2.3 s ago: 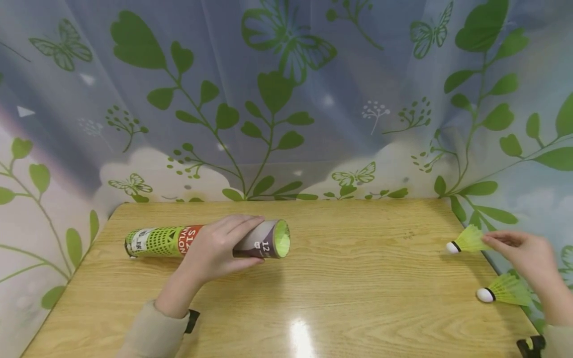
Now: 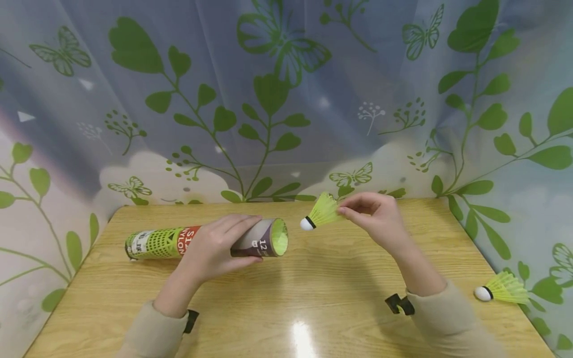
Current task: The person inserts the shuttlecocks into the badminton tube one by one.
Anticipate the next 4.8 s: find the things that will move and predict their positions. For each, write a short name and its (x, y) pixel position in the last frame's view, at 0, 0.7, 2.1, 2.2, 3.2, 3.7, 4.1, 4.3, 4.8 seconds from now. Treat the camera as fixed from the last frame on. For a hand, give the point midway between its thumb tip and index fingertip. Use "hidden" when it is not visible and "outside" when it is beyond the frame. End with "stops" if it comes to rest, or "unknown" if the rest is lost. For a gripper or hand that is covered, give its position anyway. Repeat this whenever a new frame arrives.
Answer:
yellow shuttlecock: (321, 213) (287, 227) (278, 235) (278, 235) (277, 237) hidden hidden hidden hidden
right hand: (337, 208) (304, 222) (281, 234) (280, 235) (280, 236) (311, 228) (346, 225) (359, 225) (404, 226)

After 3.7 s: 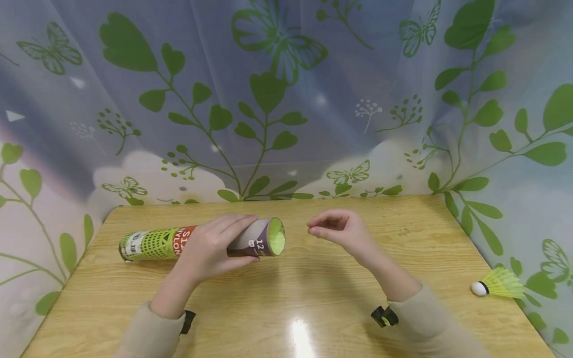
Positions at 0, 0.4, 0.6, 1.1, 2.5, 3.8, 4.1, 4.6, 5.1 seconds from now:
right hand: (309, 227) (344, 223) (357, 223) (401, 223) (510, 254) (518, 269) (507, 271) unknown

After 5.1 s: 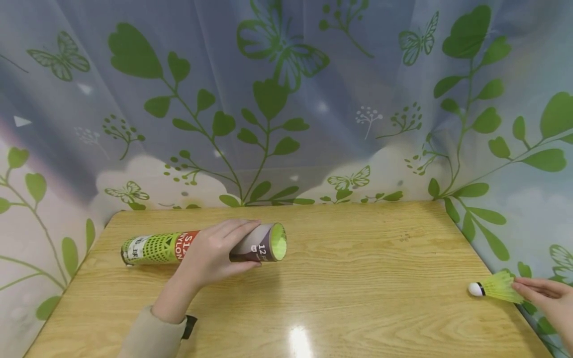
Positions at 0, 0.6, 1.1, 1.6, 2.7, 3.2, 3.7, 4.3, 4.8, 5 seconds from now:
yellow shuttlecock: hidden (484, 266) (452, 242) (423, 226) (342, 219) (307, 227) (287, 233) (282, 238) (278, 239) (278, 240)

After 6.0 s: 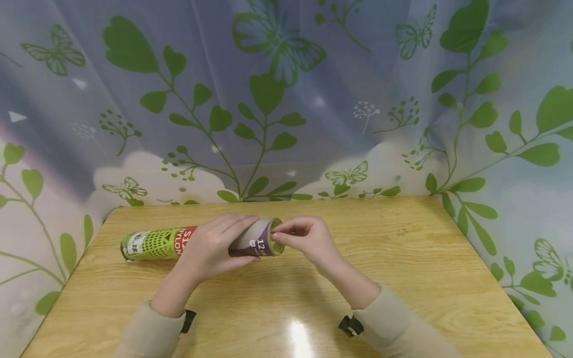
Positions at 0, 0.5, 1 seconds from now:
right hand: (275, 231) (287, 229) (301, 228)

